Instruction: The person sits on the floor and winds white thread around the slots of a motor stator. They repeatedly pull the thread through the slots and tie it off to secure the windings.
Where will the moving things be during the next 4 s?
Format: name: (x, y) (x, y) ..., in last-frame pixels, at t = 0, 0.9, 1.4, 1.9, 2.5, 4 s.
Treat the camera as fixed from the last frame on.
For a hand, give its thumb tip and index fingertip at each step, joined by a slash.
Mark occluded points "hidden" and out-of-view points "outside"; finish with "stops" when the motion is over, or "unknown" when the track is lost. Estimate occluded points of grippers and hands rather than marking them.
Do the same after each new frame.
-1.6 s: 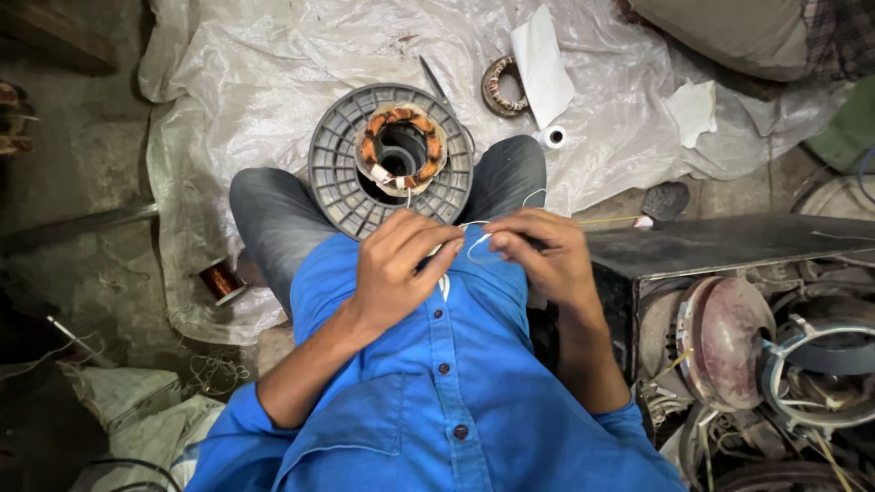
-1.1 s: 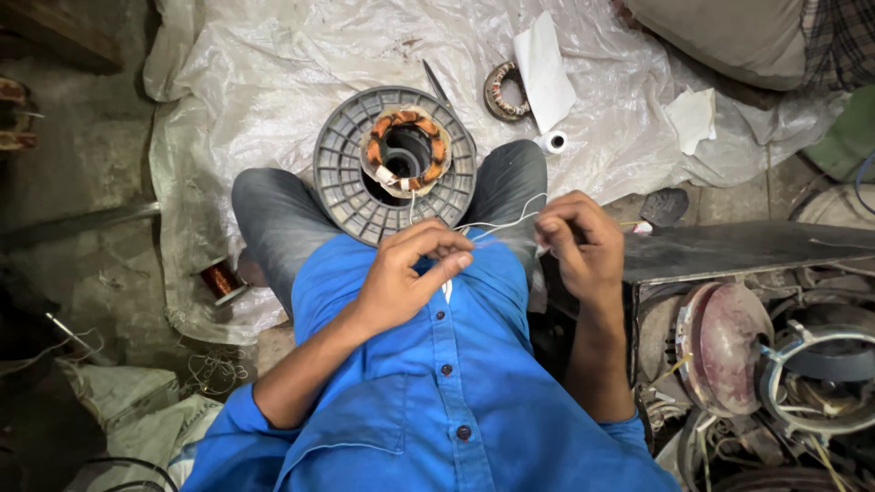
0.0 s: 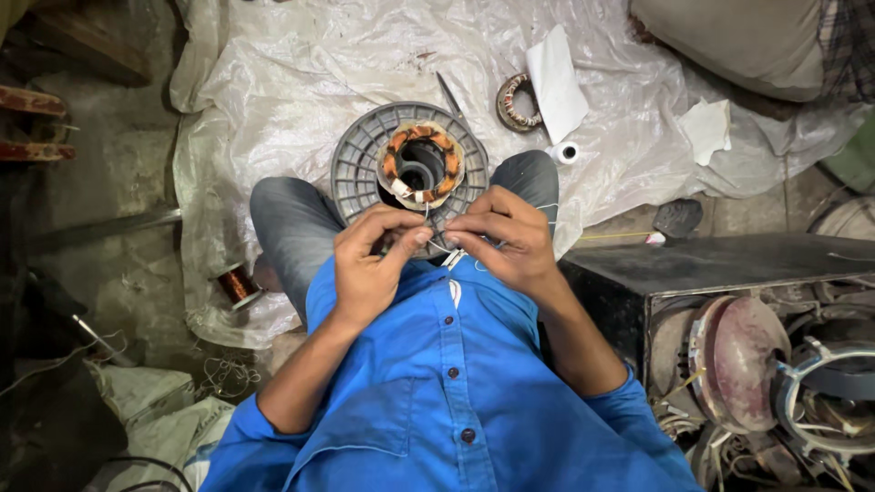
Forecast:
white thread: (444, 246) (434, 246) (438, 248) (438, 246) (437, 241) (445, 199)
left hand: (427, 232)/(418, 221) (410, 223)/(408, 207) (420, 224)/(418, 207) (415, 222)/(413, 204) (435, 238)/(433, 230) (384, 267)/(423, 258)
right hand: (454, 238)/(454, 223) (468, 169)/(469, 166) (461, 153)/(460, 147) (440, 161)/(443, 152) (455, 207)/(457, 177) (621, 186)/(625, 190)

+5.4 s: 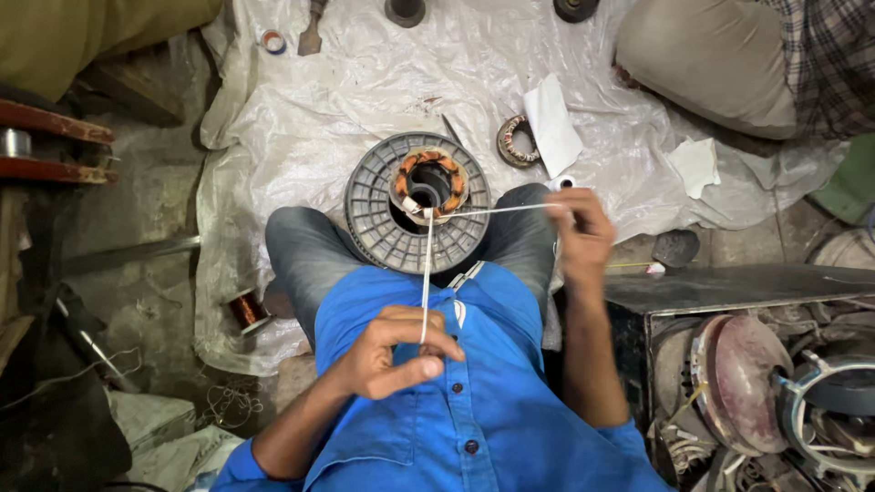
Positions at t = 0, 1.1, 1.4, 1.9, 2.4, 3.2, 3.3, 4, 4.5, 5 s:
white thread: (431, 239) (412, 219) (427, 234) (448, 203) (429, 206) (447, 237) (449, 240) (461, 261) (448, 249) (449, 244)
left hand: (439, 369)/(456, 357) (417, 200)/(454, 205) (411, 138)/(384, 137) outside/(698, 463) (709, 486)/(705, 455) (705, 482)/(715, 458) (705, 479)/(715, 456) (510, 312)/(514, 284) (429, 257)/(435, 237) (435, 246)/(440, 231)
right hand: (552, 204)/(555, 207) (430, 253)/(430, 239) (430, 261)/(435, 255) (436, 235)/(440, 231) (424, 239)/(428, 233) (443, 271)/(450, 265) (443, 271)/(450, 267) (453, 263)/(458, 258) (451, 275)/(456, 270) (450, 276)/(455, 270)

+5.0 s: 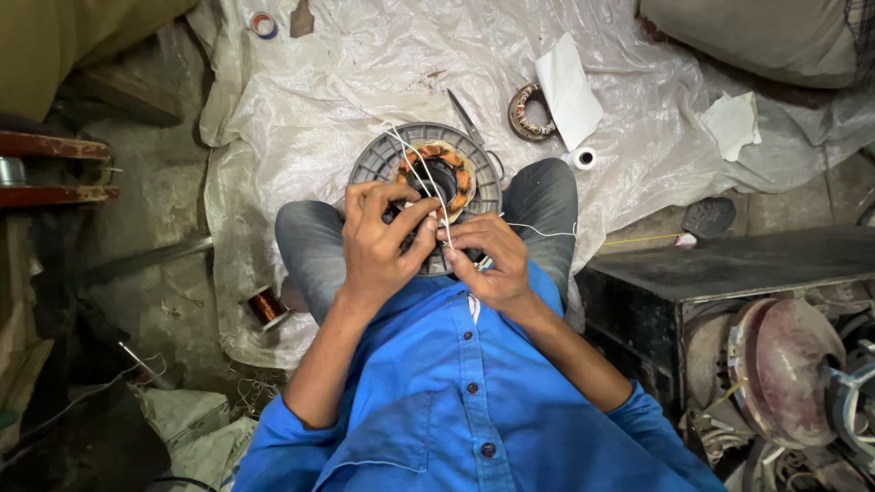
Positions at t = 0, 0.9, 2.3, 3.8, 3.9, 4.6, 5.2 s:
white thread: (444, 216) (445, 217) (441, 207) (479, 227) (567, 209) (442, 235) (497, 258)
right hand: (448, 250)/(452, 243) (454, 255)/(461, 251) (442, 218)/(453, 211) (525, 248)/(533, 243) (723, 213)/(730, 196) (438, 247)/(449, 237) (450, 286)/(451, 290)

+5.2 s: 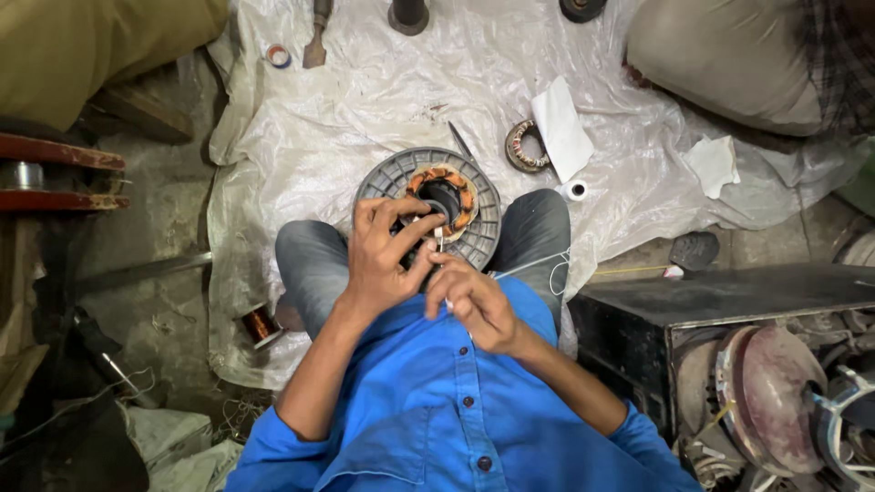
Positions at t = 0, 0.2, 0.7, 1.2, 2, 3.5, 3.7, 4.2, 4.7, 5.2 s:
white thread: (503, 273) (504, 268) (520, 270) (511, 273) (517, 292) (508, 291) (506, 292) (513, 305) (487, 315) (493, 289)
left hand: (430, 244)/(437, 219) (435, 239)/(442, 215) (438, 241)/(442, 219) (436, 250)/(437, 225) (432, 261)/(433, 239) (432, 251)/(430, 237) (433, 252)/(431, 239) (435, 255)/(432, 242) (470, 325)/(474, 315) (488, 332)/(484, 286)
right hand: (458, 298)/(458, 303) (469, 280)/(462, 290) (479, 272)/(469, 283) (443, 293)/(448, 298) (439, 310)/(445, 316) (396, 323)/(412, 314) (395, 323)/(413, 314) (423, 344)/(430, 339) (511, 320)/(514, 316) (520, 270)/(524, 260)

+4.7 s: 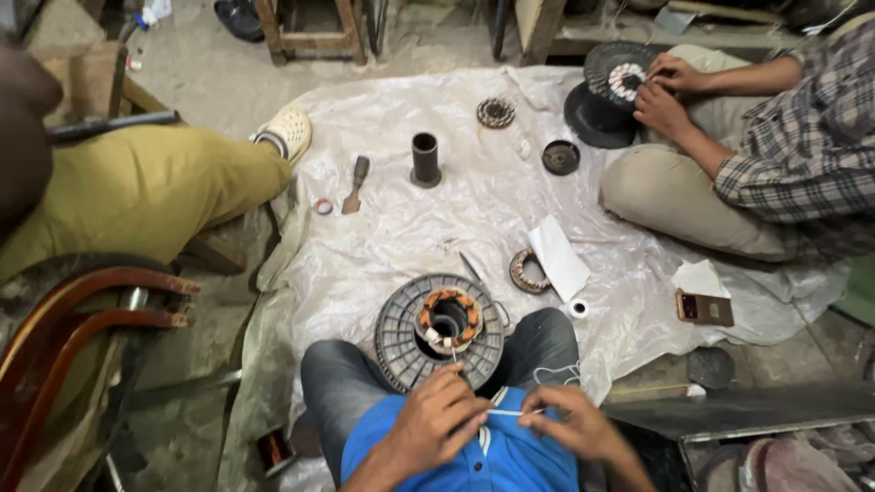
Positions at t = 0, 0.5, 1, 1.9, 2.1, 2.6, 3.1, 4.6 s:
white thread: (503, 413) (505, 381) (506, 405) (423, 353) (431, 356) (463, 386) (448, 405) (459, 363)
left hand: (486, 417)/(489, 405) (502, 417)/(495, 373) (439, 465)/(441, 466) (264, 368)/(287, 375) (356, 366)/(338, 348) (433, 396)/(443, 397) outside (455, 368)/(453, 368)
right hand: (529, 424)/(531, 420) (530, 368)/(532, 359) (596, 325)/(595, 315) (590, 338)/(591, 331) (544, 365)/(545, 355) (527, 386)/(524, 373) (553, 336)/(551, 320) (495, 379)/(496, 371)

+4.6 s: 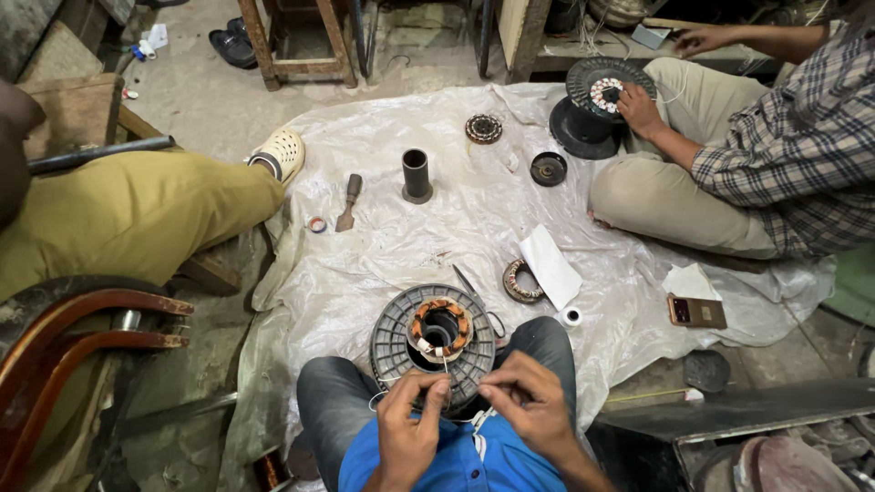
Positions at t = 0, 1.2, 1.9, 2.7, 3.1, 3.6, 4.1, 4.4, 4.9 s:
white thread: (448, 376) (453, 384) (452, 388) (436, 385) (439, 383) (459, 371) (423, 413) (420, 427) (448, 356)
left hand: (445, 381)/(443, 381) (447, 367)/(433, 337) (447, 372)/(432, 341) (426, 388)/(424, 378) (424, 382)/(423, 373) (453, 401)/(455, 393) (466, 416)/(475, 422) (473, 450)/(479, 458) (450, 465)/(462, 469)
right hand: (485, 391)/(486, 382) (476, 322)/(478, 318) (455, 344)/(454, 337) (495, 349)/(489, 338) (503, 351)/(489, 347) (473, 390)/(465, 378) outside/(440, 484) (487, 399)/(475, 382) (742, 318)/(740, 311)

